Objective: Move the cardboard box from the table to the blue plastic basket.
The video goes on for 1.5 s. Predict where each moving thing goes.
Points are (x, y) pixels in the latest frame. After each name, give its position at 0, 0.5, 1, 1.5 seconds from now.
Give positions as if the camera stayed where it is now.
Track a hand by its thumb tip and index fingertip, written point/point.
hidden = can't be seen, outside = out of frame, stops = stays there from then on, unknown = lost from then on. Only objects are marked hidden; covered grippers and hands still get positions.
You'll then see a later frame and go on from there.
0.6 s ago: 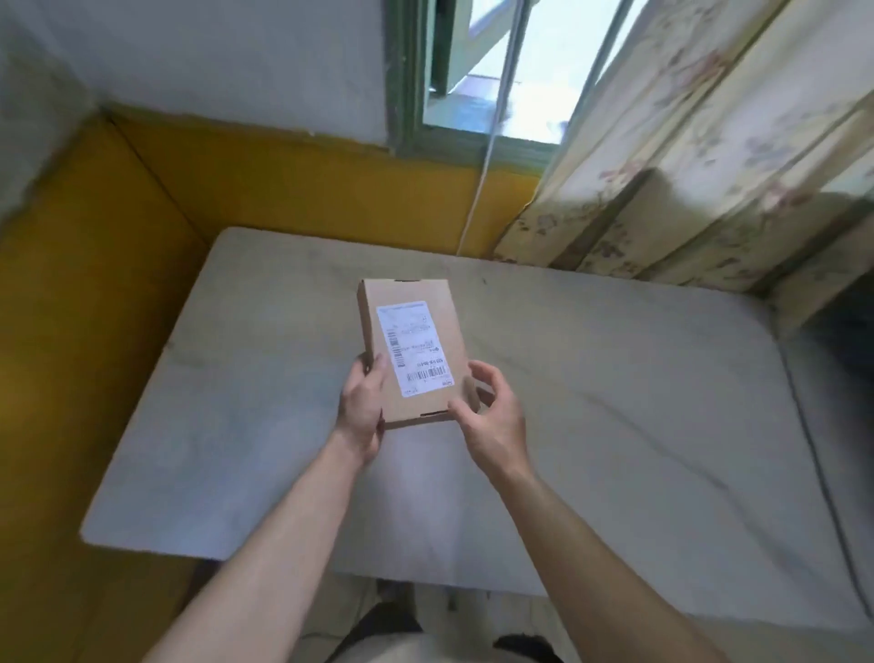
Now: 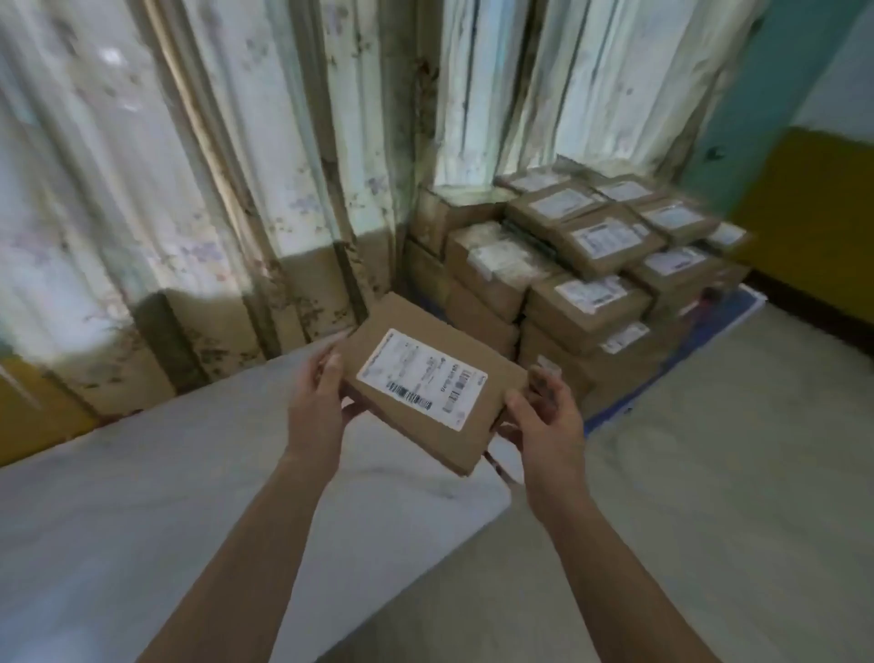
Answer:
flat cardboard box with white shipping label: (427, 381) (648, 309) (680, 215) (621, 145)
left hand: (337, 353)/(346, 342) (574, 281)/(572, 300) (623, 205)/(618, 221) (591, 149)/(584, 150)
right hand: (510, 387)/(525, 368) (718, 322)/(733, 304) (735, 213)/(748, 201) (651, 142)/(647, 129)

